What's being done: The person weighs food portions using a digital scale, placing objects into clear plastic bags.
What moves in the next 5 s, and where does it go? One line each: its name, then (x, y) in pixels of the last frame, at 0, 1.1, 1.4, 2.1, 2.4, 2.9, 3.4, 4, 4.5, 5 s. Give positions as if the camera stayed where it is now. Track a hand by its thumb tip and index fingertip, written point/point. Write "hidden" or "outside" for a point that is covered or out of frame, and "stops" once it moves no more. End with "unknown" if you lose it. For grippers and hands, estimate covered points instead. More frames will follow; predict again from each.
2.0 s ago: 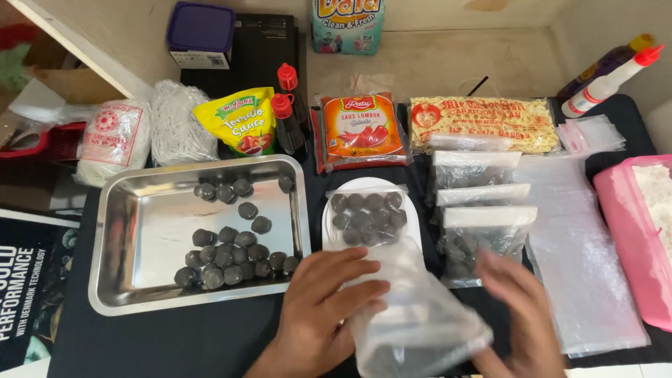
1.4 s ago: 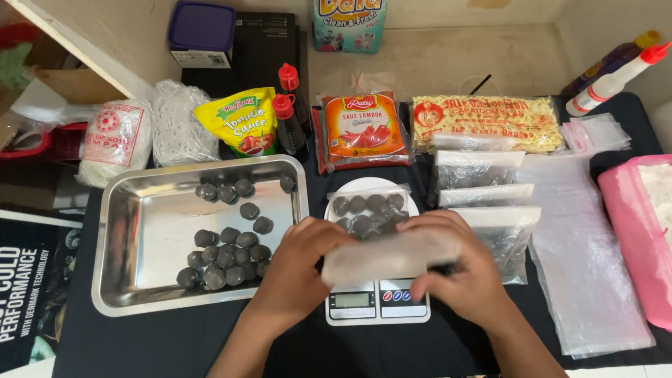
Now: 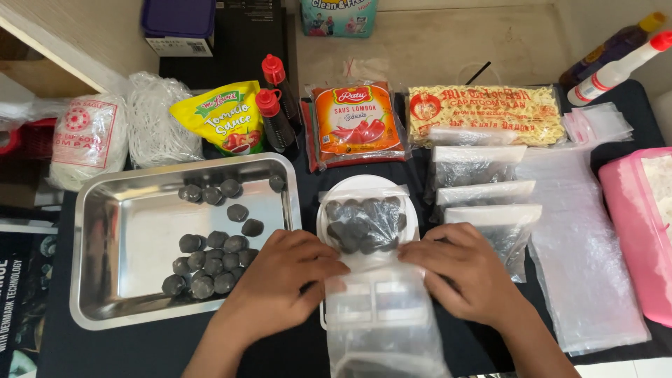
clear plastic bag of dark balls: (372, 257) (367, 210) (367, 211) (367, 210) (372, 206) (367, 204) (365, 206) (367, 209) stops
left hand: (343, 283)/(347, 276) (335, 251)/(332, 257) (337, 252)/(332, 257) (341, 229)/(331, 249) (348, 227)/(339, 226) (343, 196)/(343, 209) (339, 250)/(328, 241) (331, 239)/(332, 249) (330, 241)/(334, 249) (333, 225)/(321, 248)
right hand: (423, 268)/(399, 257) (412, 249)/(410, 244) (412, 251)/(411, 249) (412, 230)/(414, 249) (407, 221)/(414, 216) (399, 189)/(403, 192) (413, 247)/(418, 233) (416, 251)/(411, 238) (413, 254)/(410, 250) (408, 230)/(409, 235)

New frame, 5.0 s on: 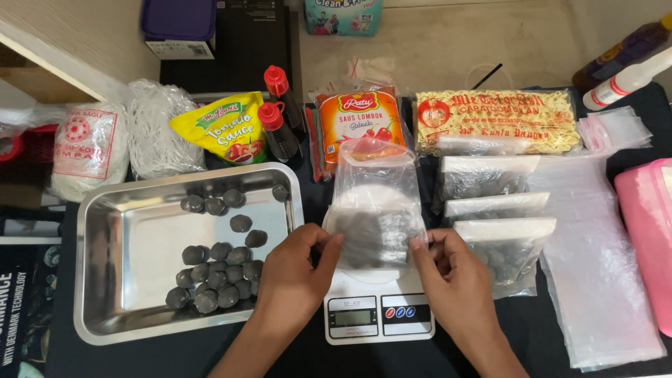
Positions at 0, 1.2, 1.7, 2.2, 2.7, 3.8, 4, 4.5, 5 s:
clear plastic bag of dark balls: (375, 223) (388, 220) (397, 231) (398, 229) (403, 240) (402, 243) (403, 243) (408, 251) (397, 247)
left hand: (338, 239)/(326, 262) (353, 226)/(351, 231) (349, 248)/(364, 233) (354, 258)/(368, 253) (391, 282)/(370, 283) (400, 310)/(359, 307) (401, 302)/(354, 286) (408, 318)/(380, 310) (383, 285)/(394, 292)
right hand: (415, 243)/(417, 248) (447, 213)/(429, 204) (460, 241)/(502, 216) (505, 250)/(489, 240) (516, 285)/(498, 262) (547, 285)/(519, 262) (555, 277)/(535, 263) (552, 313)/(537, 290) (462, 268)/(436, 269)

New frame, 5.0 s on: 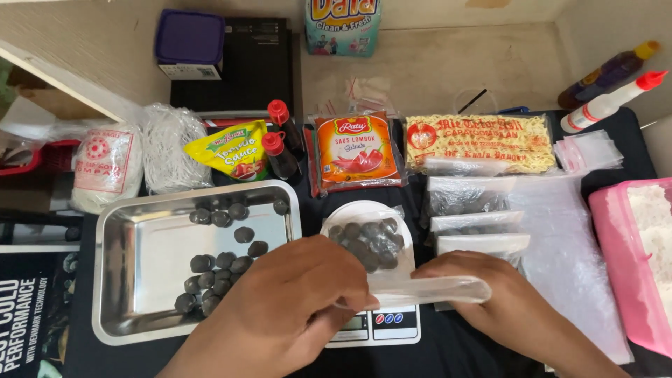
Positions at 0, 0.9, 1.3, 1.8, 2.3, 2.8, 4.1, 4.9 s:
clear plastic bag of dark balls: (378, 262) (370, 253) (361, 247) (364, 248) (365, 259) (367, 263) (368, 270) (368, 273)
left hand: (361, 296)/(367, 302) (376, 274)/(378, 266) (373, 283)/(377, 274) (374, 283)/(377, 283) (373, 289)/(369, 283) (337, 293)/(337, 276) (320, 318)/(337, 262) (328, 287)/(330, 291)
right hand: (438, 280)/(416, 280) (435, 279)/(431, 270) (374, 282)/(395, 263) (385, 286)/(401, 287) (406, 321)/(417, 298) (462, 327)/(477, 302) (415, 318)/(407, 278) (408, 290)/(404, 283)

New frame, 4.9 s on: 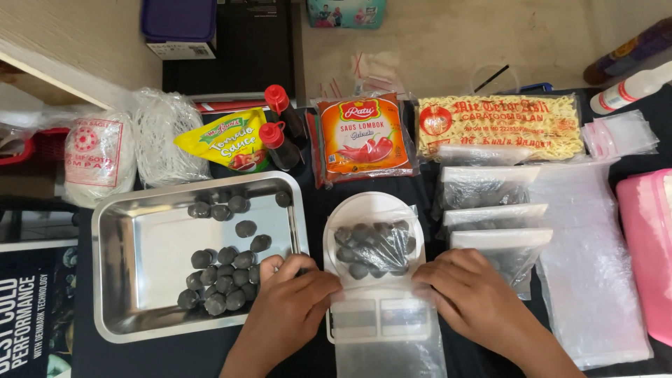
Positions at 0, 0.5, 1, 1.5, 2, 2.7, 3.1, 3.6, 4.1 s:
clear plastic bag of dark balls: (378, 273) (378, 272) (376, 230) (370, 234) (370, 234) (373, 235) (378, 235) (380, 230) (378, 224)
left hand: (335, 288)/(338, 293) (352, 318)/(363, 300) (346, 232)/(334, 243) (338, 294)/(337, 279) (334, 274)/(335, 277) (340, 248)/(337, 258) (343, 241)/(335, 247) (360, 258)/(367, 231) (376, 262)/(369, 214)
right hand: (420, 292)/(416, 284) (420, 311)/(406, 295) (421, 226)/(419, 231) (419, 275)/(422, 279) (421, 277)/(420, 273) (418, 260)/(416, 266) (424, 258)/(421, 263) (378, 290)/(379, 256) (369, 280)/(380, 230)

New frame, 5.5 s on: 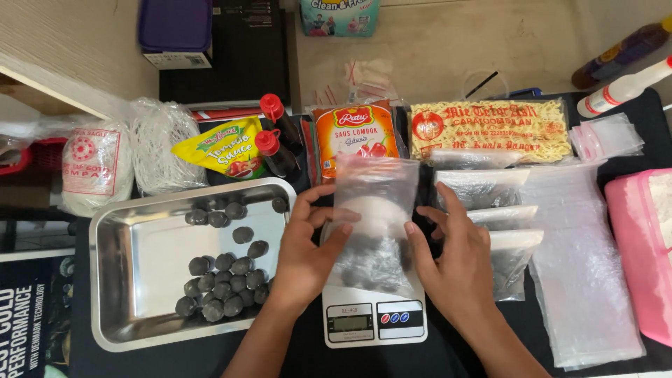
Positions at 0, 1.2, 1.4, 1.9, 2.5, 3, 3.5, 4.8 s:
clear plastic bag of dark balls: (372, 237) (385, 272) (389, 275) (391, 274) (391, 274) (390, 277) (388, 273) (385, 264)
left hand: (350, 223)/(337, 193) (357, 290)/(369, 288) (349, 294)/(375, 289) (351, 285)/(346, 286) (340, 283)/(345, 294) (338, 286)/(341, 288) (326, 284)/(345, 288) (345, 263)/(357, 255)
right hand: (409, 228)/(437, 186) (480, 273)/(455, 269) (494, 266)/(456, 261) (499, 281)/(487, 273) (488, 275)/(485, 266) (471, 278)/(467, 276) (483, 265)/(488, 254) (469, 259)/(456, 257)

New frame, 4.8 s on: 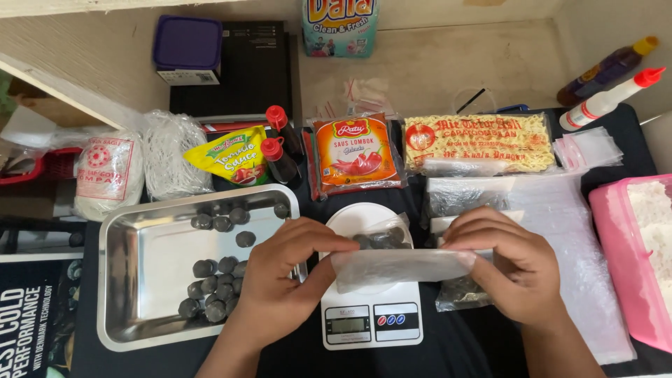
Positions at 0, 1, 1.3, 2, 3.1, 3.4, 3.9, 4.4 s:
left hand: (343, 255)/(354, 247) (349, 259)/(344, 237) (352, 263)/(349, 234) (351, 265)/(349, 238) (384, 265)/(384, 271) (339, 261)/(343, 255) (333, 267)/(328, 249) (337, 264)/(367, 260)
right hand: (457, 253)/(446, 251) (452, 251)/(438, 264) (455, 248)/(450, 247) (463, 243)/(455, 242) (455, 256)/(446, 254) (439, 253)/(429, 260) (451, 241)/(459, 216) (453, 237)/(460, 207)

